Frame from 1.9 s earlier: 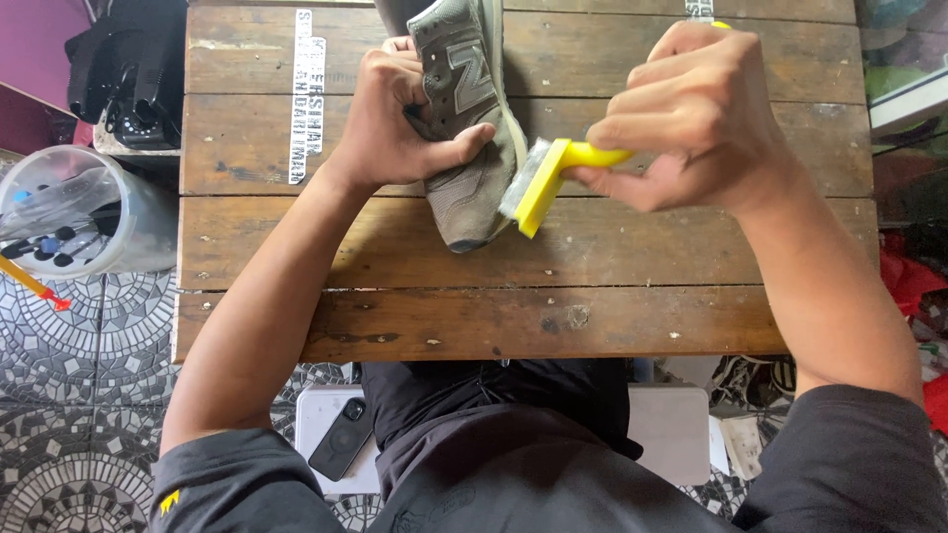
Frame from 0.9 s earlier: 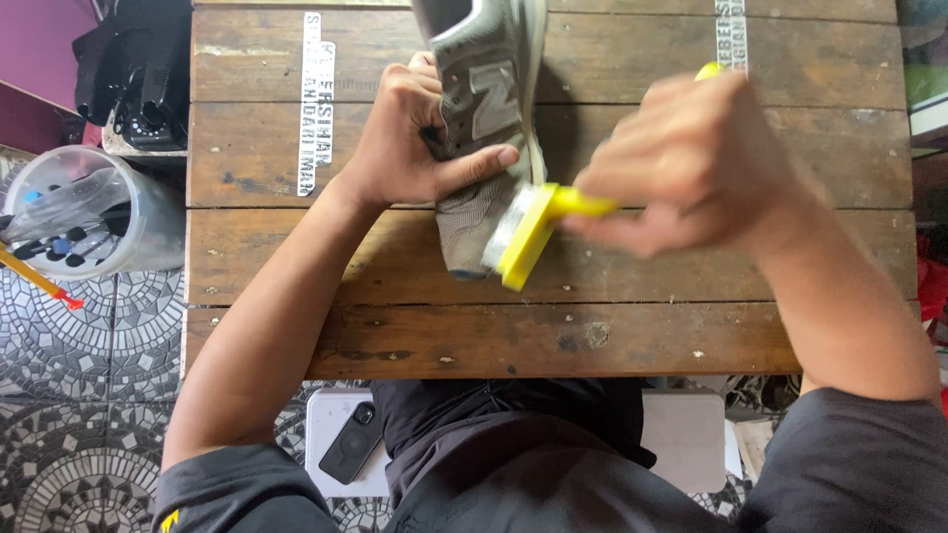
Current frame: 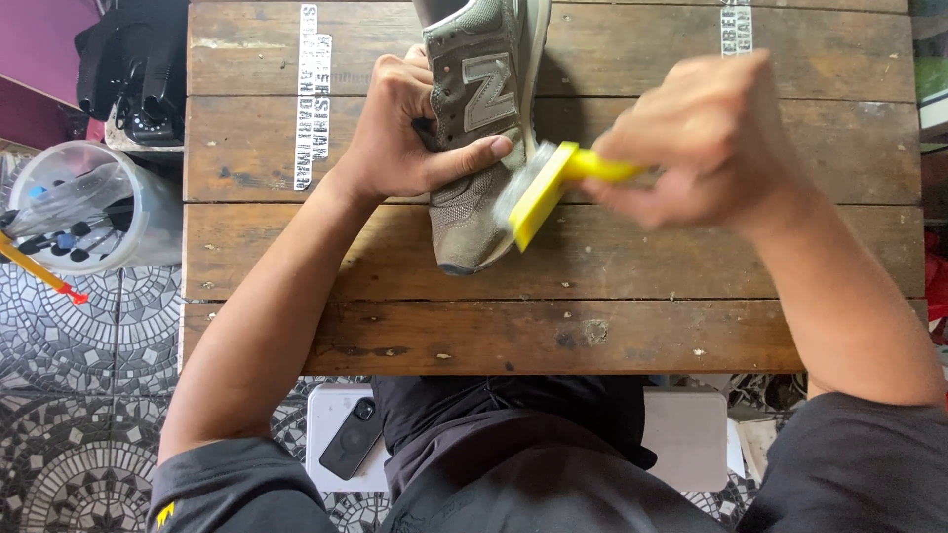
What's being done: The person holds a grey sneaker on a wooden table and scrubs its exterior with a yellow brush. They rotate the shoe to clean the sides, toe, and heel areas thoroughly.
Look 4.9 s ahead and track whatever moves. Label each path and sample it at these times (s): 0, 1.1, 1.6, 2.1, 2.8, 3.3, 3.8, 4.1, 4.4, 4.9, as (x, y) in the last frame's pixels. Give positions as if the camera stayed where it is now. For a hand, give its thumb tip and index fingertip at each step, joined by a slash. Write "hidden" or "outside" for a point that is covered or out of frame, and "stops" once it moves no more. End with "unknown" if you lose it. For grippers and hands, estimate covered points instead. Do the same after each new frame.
yellow scrub brush: (578, 167) (571, 181) (550, 218) (536, 229) (571, 164) (559, 181) (528, 235) (567, 144) (599, 71) (553, 204)
left hand: (513, 137)/(423, 147) (504, 137)/(448, 152) (506, 139)/(423, 148) (503, 135)/(416, 145) (496, 131)/(435, 148) (500, 131)/(436, 149) (494, 121)/(425, 146) (490, 120)/(418, 145) (493, 125)/(421, 151) (484, 116)/(433, 141)
right hand: (581, 173)/(601, 169) (565, 196)/(606, 188) (537, 231)/(579, 213) (524, 236)/(592, 232) (573, 184)/(595, 171) (557, 195)/(592, 187) (530, 230)/(577, 230) (553, 161)/(582, 137) (590, 81)/(614, 72) (568, 226)/(569, 200)

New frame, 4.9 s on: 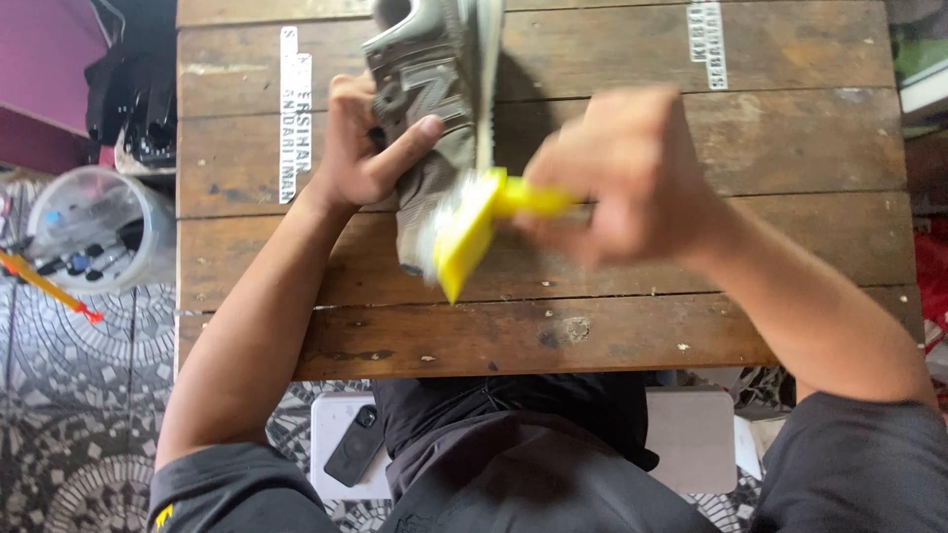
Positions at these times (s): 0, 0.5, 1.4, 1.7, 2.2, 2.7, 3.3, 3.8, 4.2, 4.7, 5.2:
grey sneaker: (440, 116) (438, 117) (422, 115) (427, 119) (422, 123) (424, 123) (472, 154) stops
yellow scrub brush: (508, 201) (470, 239) (579, 28) (689, 30) (706, 43) (689, 54) (548, 287) (570, 232) (588, 196) (569, 230) (581, 157)
left hand: (444, 120)/(400, 147) (456, 121)/(390, 144) (432, 112)/(397, 144) (433, 113)/(369, 145) (441, 119)/(435, 126) (438, 116)/(365, 152) (500, 149)/(425, 182) (498, 146)/(429, 188) (501, 146)/(430, 183) (496, 150)/(423, 185) (486, 145)/(423, 179)
right hand: (517, 221)/(529, 198) (459, 249)/(511, 230) (558, 34)/(592, 36) (672, 34)/(710, 46) (687, 42)/(722, 60) (675, 55)/(707, 63) (534, 307)/(578, 279) (571, 229)/(598, 233) (615, 171)/(635, 209) (579, 237)/(602, 237) (596, 129)/(624, 171)

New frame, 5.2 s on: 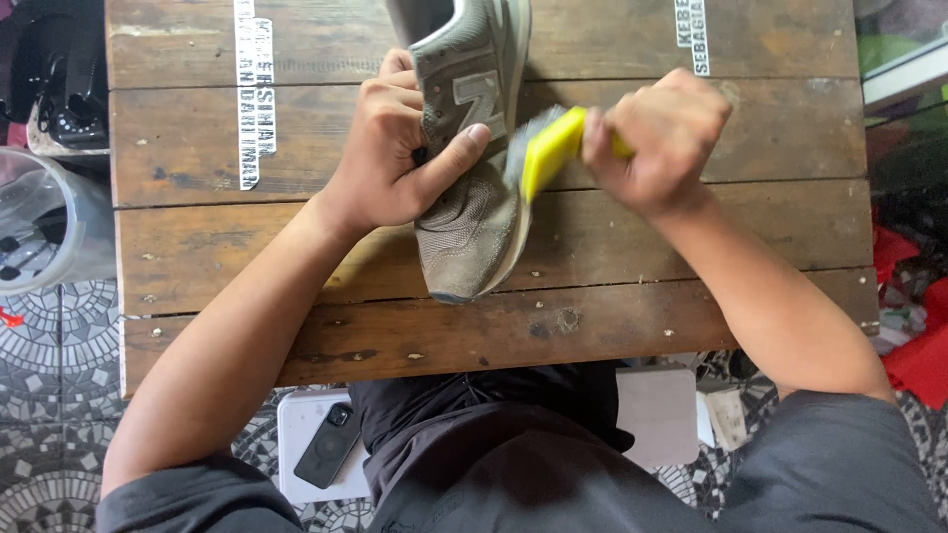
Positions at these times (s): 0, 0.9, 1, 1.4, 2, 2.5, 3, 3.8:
grey sneaker: (471, 130) (471, 134) (468, 127) (401, 131) (412, 123) (392, 111) (405, 129) (457, 141)
yellow scrub brush: (578, 141) (584, 213) (597, 141) (632, 77) (537, 268) (601, 197) (656, 102) (555, 215)
left hand: (485, 126)/(414, 162) (503, 127)/(426, 172) (495, 124)/(424, 174) (393, 42)/(303, 131) (418, 59)/(360, 144) (403, 55)/(343, 133) (422, 85)/(343, 142) (487, 146)/(402, 170)
right hand: (597, 111)/(620, 156) (608, 172)/(631, 216) (610, 125)/(640, 159) (632, 83)/(649, 108) (517, 280)/(555, 259) (587, 206)/(619, 210) (652, 105)/(687, 115) (558, 231)/(578, 214)

